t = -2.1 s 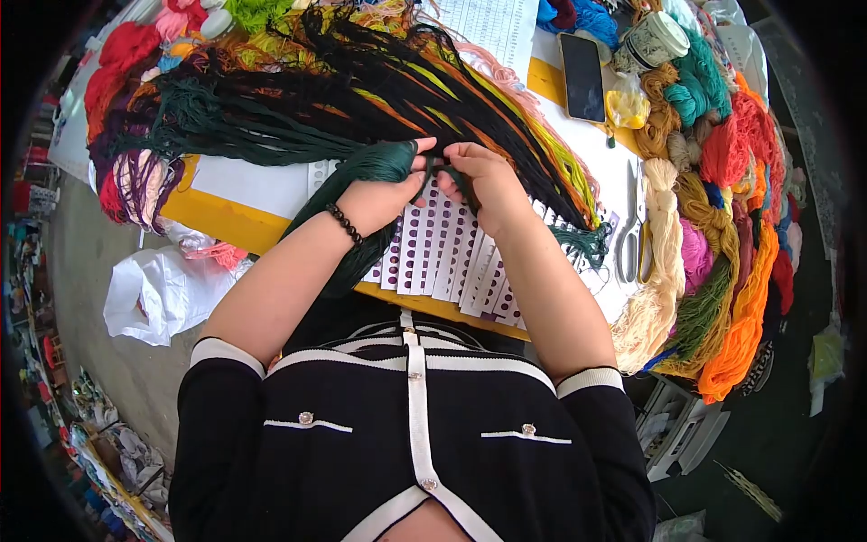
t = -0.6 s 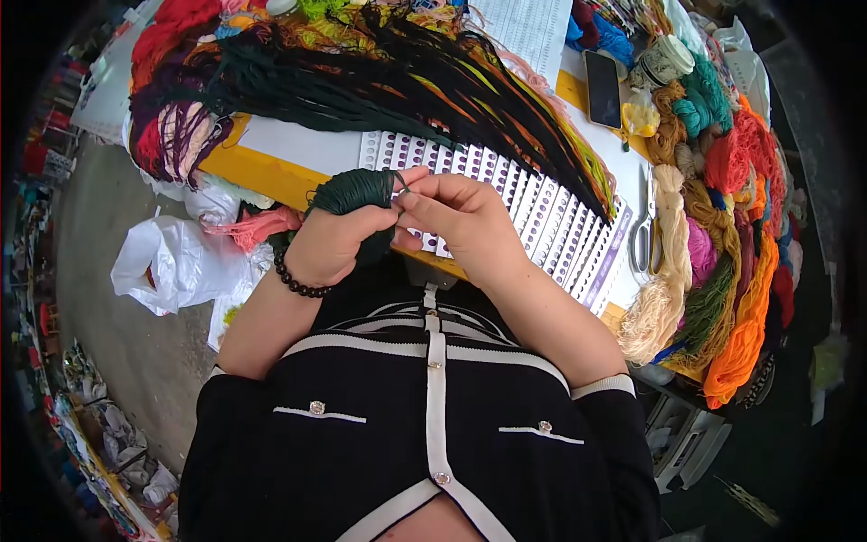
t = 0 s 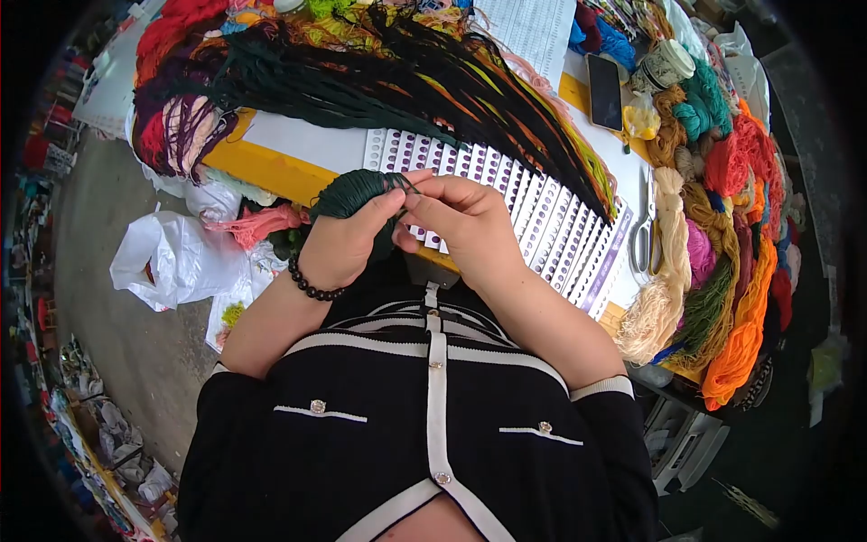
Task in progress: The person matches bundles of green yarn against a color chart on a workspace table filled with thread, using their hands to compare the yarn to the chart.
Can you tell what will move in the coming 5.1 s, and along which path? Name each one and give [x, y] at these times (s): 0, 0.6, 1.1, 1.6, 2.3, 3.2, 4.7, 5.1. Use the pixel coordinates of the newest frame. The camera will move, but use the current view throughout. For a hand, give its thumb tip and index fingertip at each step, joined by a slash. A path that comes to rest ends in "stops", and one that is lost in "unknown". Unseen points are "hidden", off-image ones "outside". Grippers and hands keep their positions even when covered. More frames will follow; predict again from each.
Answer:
dark green yarn hank: [352, 194] [363, 196] [363, 191] [358, 189] [258, 234] [425, 128] [445, 142] [356, 127]
dark green yarn strands: hidden [429, 184] [434, 185] [440, 187] [602, 226] [623, 227] [517, 160] [448, 132]
left hand: [398, 195]/[422, 178] [411, 216]/[429, 174] [409, 207]/[429, 173] [400, 208]/[426, 183] [172, 216]/[169, 196] [471, 139]/[473, 146] [487, 162]/[499, 133] [369, 79]/[379, 74]
right hand: [414, 204]/[404, 202] [406, 202]/[401, 208] [409, 199]/[408, 207] [413, 203]/[406, 204] [718, 189]/[712, 191] [492, 152]/[489, 167] [519, 143]/[513, 137] [500, 150]/[497, 150]

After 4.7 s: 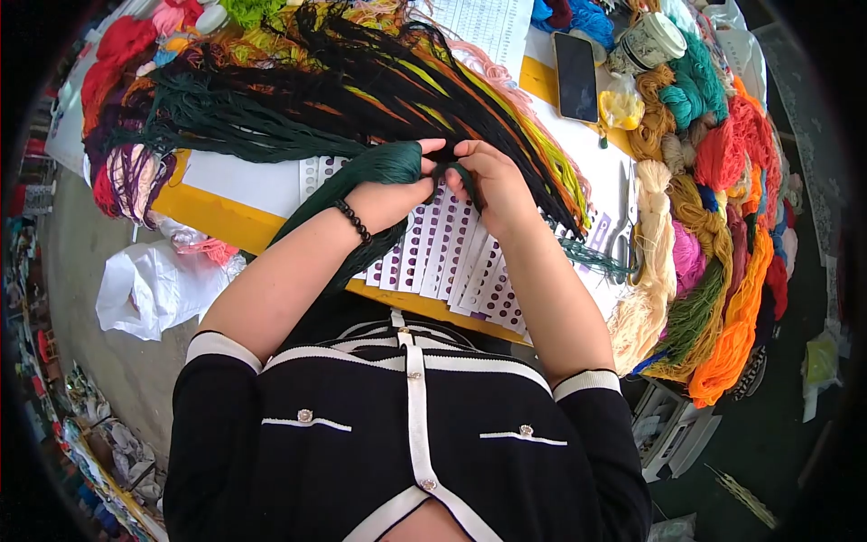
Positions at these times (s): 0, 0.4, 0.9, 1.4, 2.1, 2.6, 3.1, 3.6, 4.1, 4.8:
dark green yarn hank: [379, 165] [277, 168] [282, 225] [282, 274] [270, 283] [255, 277] [280, 283] [283, 279] [233, 267] [373, 214]
dark green yarn strands: [463, 179] [381, 155] hidden hidden hidden hidden hidden hidden hidden hidden
dark green yarn strands: hidden hidden hidden hidden hidden [359, 247] [350, 265] [352, 267] [559, 311] [597, 258]
left hand: [430, 183]/[443, 145] [281, 111]/[294, 99] [326, 245]/[351, 202] [338, 302]/[364, 252] [318, 298]/[341, 258] [293, 287]/[316, 250] [332, 295]/[347, 244] [333, 294]/[352, 252] [124, 257]/[119, 235] [409, 173]/[425, 176]
right hand: [466, 158]/[458, 150] [445, 165]/[444, 163] [372, 231]/[370, 228] [356, 279]/[347, 282] [338, 311]/[326, 303] [416, 232]/[409, 250] [333, 286]/[333, 291] [337, 290]/[338, 290] [732, 287]/[723, 290] [458, 184]/[458, 185]

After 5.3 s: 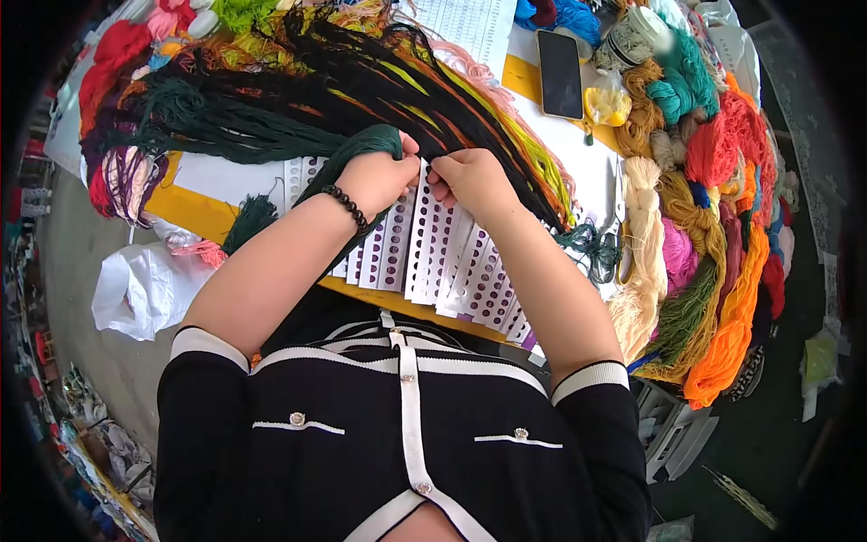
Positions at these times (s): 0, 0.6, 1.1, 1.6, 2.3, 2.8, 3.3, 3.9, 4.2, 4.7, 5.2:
dark green yarn hank: [368, 144] [364, 139] [355, 145] [218, 167] [304, 260] [274, 266] [270, 258] [289, 266] [284, 264] [247, 307] [197, 283]
dark green yarn strands: [583, 244] [559, 239] [432, 173] [343, 150] hidden hidden hidden hidden hidden hidden hidden
dark green yarn strands: hidden hidden hidden hidden hidden hidden [341, 242] [357, 252] [358, 255] [365, 260] [608, 272]
left hand: [421, 164]/[418, 156] [418, 149]/[414, 140] [408, 147]/[416, 141] [201, 104]/[210, 92] [350, 289]/[370, 228] [323, 283]/[352, 251] [316, 268]/[341, 238] [345, 295]/[363, 233] [333, 290]/[357, 234] [226, 283]/[240, 238] [115, 273]/[113, 256]
right hand: [439, 167]/[434, 184] [448, 172]/[445, 169] [447, 166]/[440, 167] [446, 173]/[444, 174] [349, 270]/[341, 268] [348, 275]/[340, 265] [367, 252]/[358, 250] [337, 273]/[336, 279] [337, 274]/[336, 281] [431, 226]/[426, 222] [772, 262]/[763, 252]

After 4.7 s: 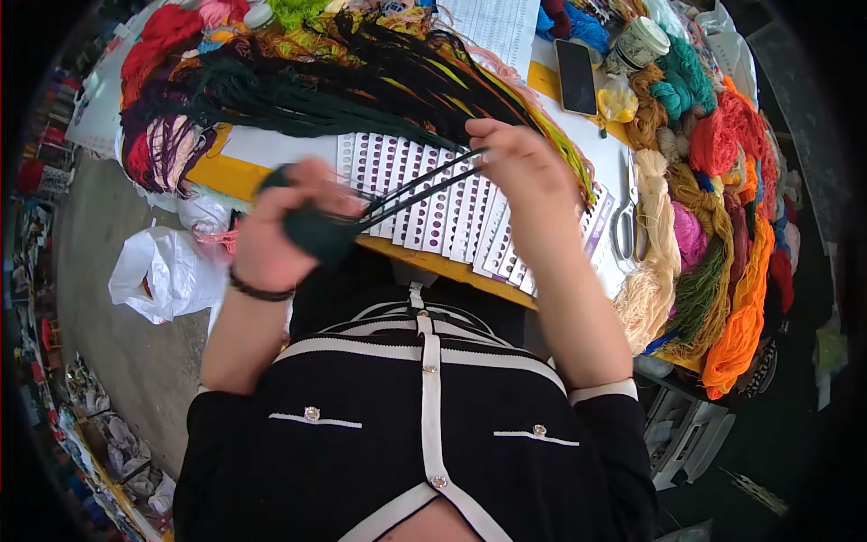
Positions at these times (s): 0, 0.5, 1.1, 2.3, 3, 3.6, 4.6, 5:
dark green yarn hank: [314, 224] [230, 254] [423, 152] [445, 143] [316, 144] [364, 179] [338, 184] [366, 196]
dark green yarn strands: [433, 182] [626, 250] [613, 235] [517, 174] [418, 123] hidden hidden hidden
dark green yarn strands: hidden hidden hidden hidden hidden hidden [421, 216] [431, 183]
left hand: [297, 200]/[321, 157] [148, 231]/[147, 217] [467, 139]/[470, 149] [484, 149]/[491, 136] [330, 111]/[338, 88] [403, 210]/[427, 172] [368, 196]/[396, 172] [409, 217]/[427, 171]
right hand: [490, 153]/[486, 151] [772, 226]/[763, 219] [488, 159]/[484, 174] [513, 151]/[506, 147] [488, 161]/[486, 162] [424, 188]/[413, 188] [474, 165]/[455, 170] [411, 199]/[406, 209]

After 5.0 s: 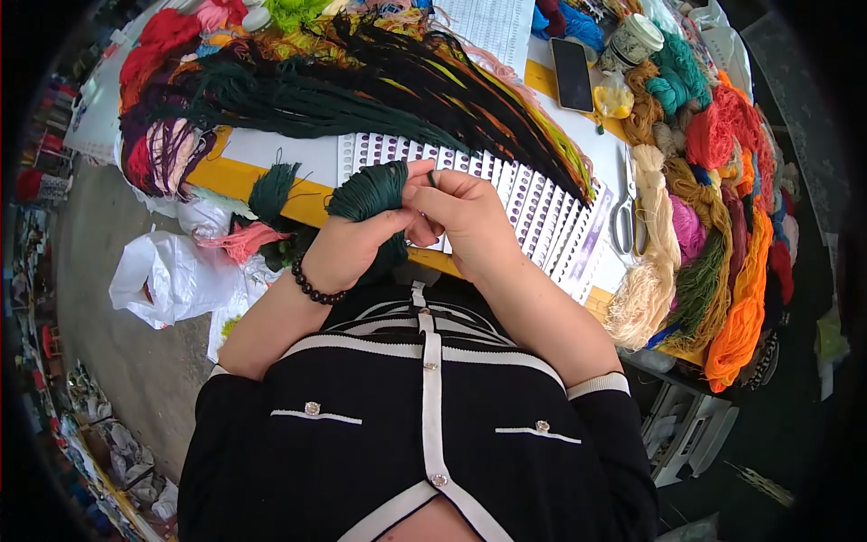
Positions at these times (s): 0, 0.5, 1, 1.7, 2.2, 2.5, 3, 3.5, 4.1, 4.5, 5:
dark green yarn hank: [368, 192] [359, 190] [349, 194] [243, 262] [441, 168] [447, 150] [447, 132] [451, 123] [417, 114] [290, 118] [387, 176]
dark green yarn strands: [432, 179] [440, 181] [428, 180] [635, 255] [616, 229] [615, 227] [613, 222] [507, 158] [483, 152] [420, 117] hidden
left hand: [411, 212]/[428, 168] [394, 200]/[421, 179] [377, 210]/[399, 182] [145, 231]/[144, 214] [475, 132]/[482, 140] [487, 141]/[486, 148] [490, 155]/[485, 147] [495, 132]/[489, 125] [457, 113]/[465, 117] [289, 40]/[294, 32] [430, 201]/[446, 164]
right hand: [413, 195]/[408, 205] [424, 197]/[413, 184] [444, 186]/[447, 178] [769, 234]/[763, 235] [500, 165]/[496, 172] [501, 160]/[496, 175] [503, 152]/[501, 172] [515, 163]/[507, 156] [508, 159]/[507, 158] [509, 164]/[506, 162] [432, 190]/[423, 197]

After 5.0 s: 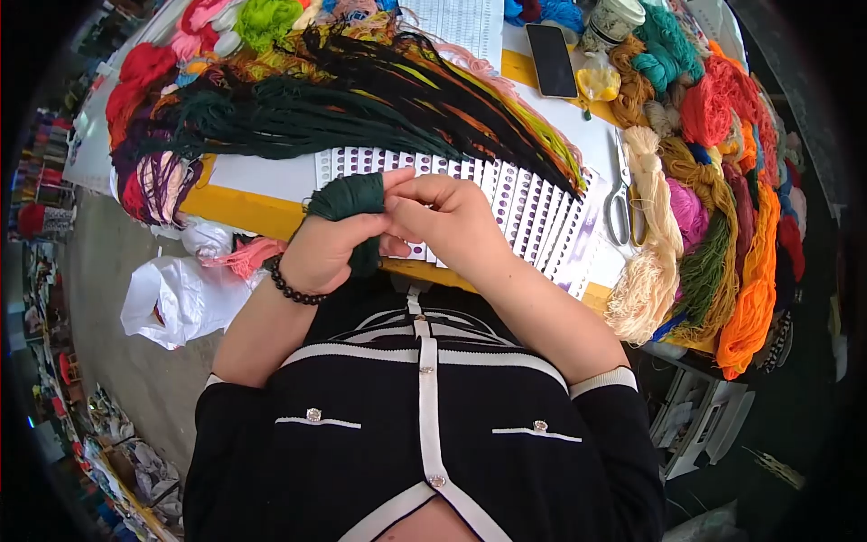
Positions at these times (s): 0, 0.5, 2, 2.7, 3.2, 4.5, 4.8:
dark green yarn hank: [348, 198] [334, 218] [333, 221] [331, 228] [267, 268] [438, 139] [437, 139]
dark green yarn strands: hidden hidden [388, 212] [389, 217] [538, 273] [623, 228] [624, 226]
left hand: [392, 219]/[410, 177] [371, 231]/[402, 204] [369, 236]/[395, 201] [370, 240]/[395, 216] [163, 246]/[159, 222] [482, 149]/[481, 150] [480, 163]/[477, 149]
right hand: [392, 209]/[385, 216] [400, 223]/[386, 216] [379, 229]/[372, 229] [381, 231]/[375, 231] [704, 220]/[692, 212] [495, 165]/[490, 178] [497, 161]/[492, 175]

